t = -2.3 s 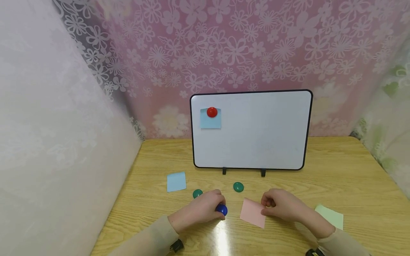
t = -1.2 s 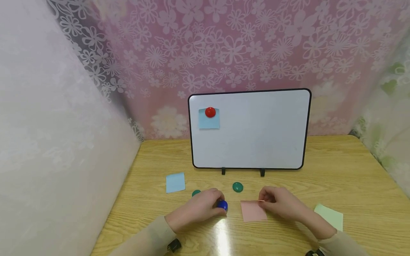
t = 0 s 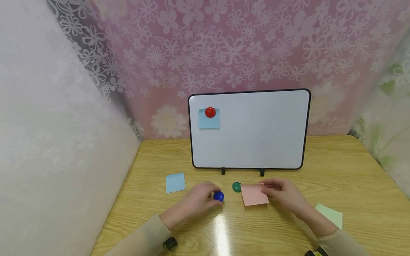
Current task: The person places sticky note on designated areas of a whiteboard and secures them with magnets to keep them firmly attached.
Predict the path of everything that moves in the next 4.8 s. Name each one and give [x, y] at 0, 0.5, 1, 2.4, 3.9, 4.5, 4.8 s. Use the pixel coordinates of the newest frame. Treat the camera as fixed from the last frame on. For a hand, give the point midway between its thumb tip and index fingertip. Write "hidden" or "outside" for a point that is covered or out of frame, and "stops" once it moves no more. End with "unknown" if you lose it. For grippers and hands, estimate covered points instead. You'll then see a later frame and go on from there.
blue round magnet: [218, 196] [218, 189] [219, 182] [225, 171] [229, 148] [231, 143] [231, 138]
pink sticky note: [254, 195] [253, 187] [254, 185] [250, 156] [243, 135] [243, 126] [242, 124]
left hand: [226, 198] [225, 190] [225, 184] [232, 173] [236, 150] [237, 144] [238, 139]
right hand: [264, 186] [265, 182] [265, 175] [265, 151] [257, 129] [255, 121] [256, 119]

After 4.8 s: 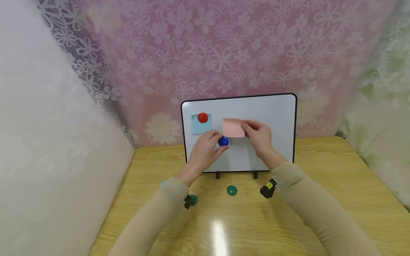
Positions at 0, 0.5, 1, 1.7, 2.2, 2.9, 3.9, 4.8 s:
blue round magnet: [223, 142] [223, 131] [224, 126] [226, 120] stops
left hand: [230, 142] [229, 132] [230, 126] [232, 121] stops

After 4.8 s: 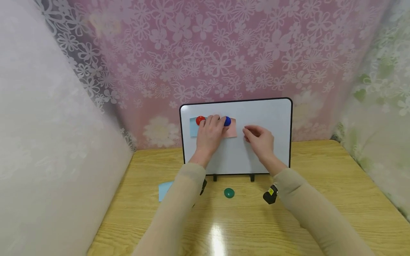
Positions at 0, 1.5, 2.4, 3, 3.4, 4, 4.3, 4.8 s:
left hand: [231, 122] [229, 142] [219, 178] [205, 189] [198, 196] [194, 202] stops
right hand: [248, 128] [244, 157] [266, 180] [285, 186] [300, 193] [320, 210] [315, 207] [307, 205]

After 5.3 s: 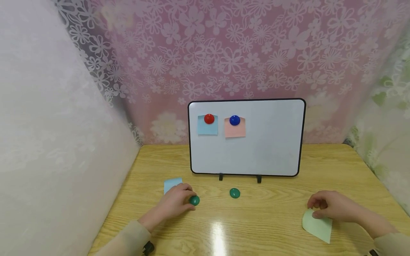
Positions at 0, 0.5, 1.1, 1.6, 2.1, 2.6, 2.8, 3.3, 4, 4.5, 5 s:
green round magnet: [195, 201] [194, 200] [195, 201] [194, 201] [194, 200] [202, 192] [204, 189] [210, 183] [215, 182] [219, 181] [226, 181]
light green sticky note: [317, 225] [316, 225] [315, 225] [315, 225] [312, 219] [305, 209] [301, 202] [288, 192] [283, 182] [278, 178] [273, 176]
left hand: [201, 202] [201, 201] [202, 202] [200, 202] [201, 200] [208, 194] [210, 190] [217, 185] [221, 183] [225, 183] [233, 183]
right hand: [314, 210] [314, 209] [314, 209] [314, 210] [317, 207] [312, 198] [309, 192] [300, 185] [295, 176] [291, 172] [286, 170]

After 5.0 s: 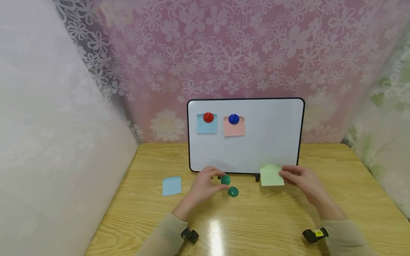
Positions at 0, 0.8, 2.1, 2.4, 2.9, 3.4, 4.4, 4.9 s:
green round magnet: [226, 180] [235, 178] [238, 171] [241, 167] [245, 166] [251, 166] [260, 148] [263, 138]
light green sticky note: [272, 175] [271, 169] [273, 162] [272, 159] [271, 152] [270, 149] [269, 143] [268, 140]
left hand: [232, 181] [241, 180] [244, 173] [247, 169] [252, 168] [257, 167] [266, 150] [269, 139]
right hand: [284, 169] [284, 165] [287, 158] [286, 154] [284, 148] [284, 146] [282, 140] [281, 136]

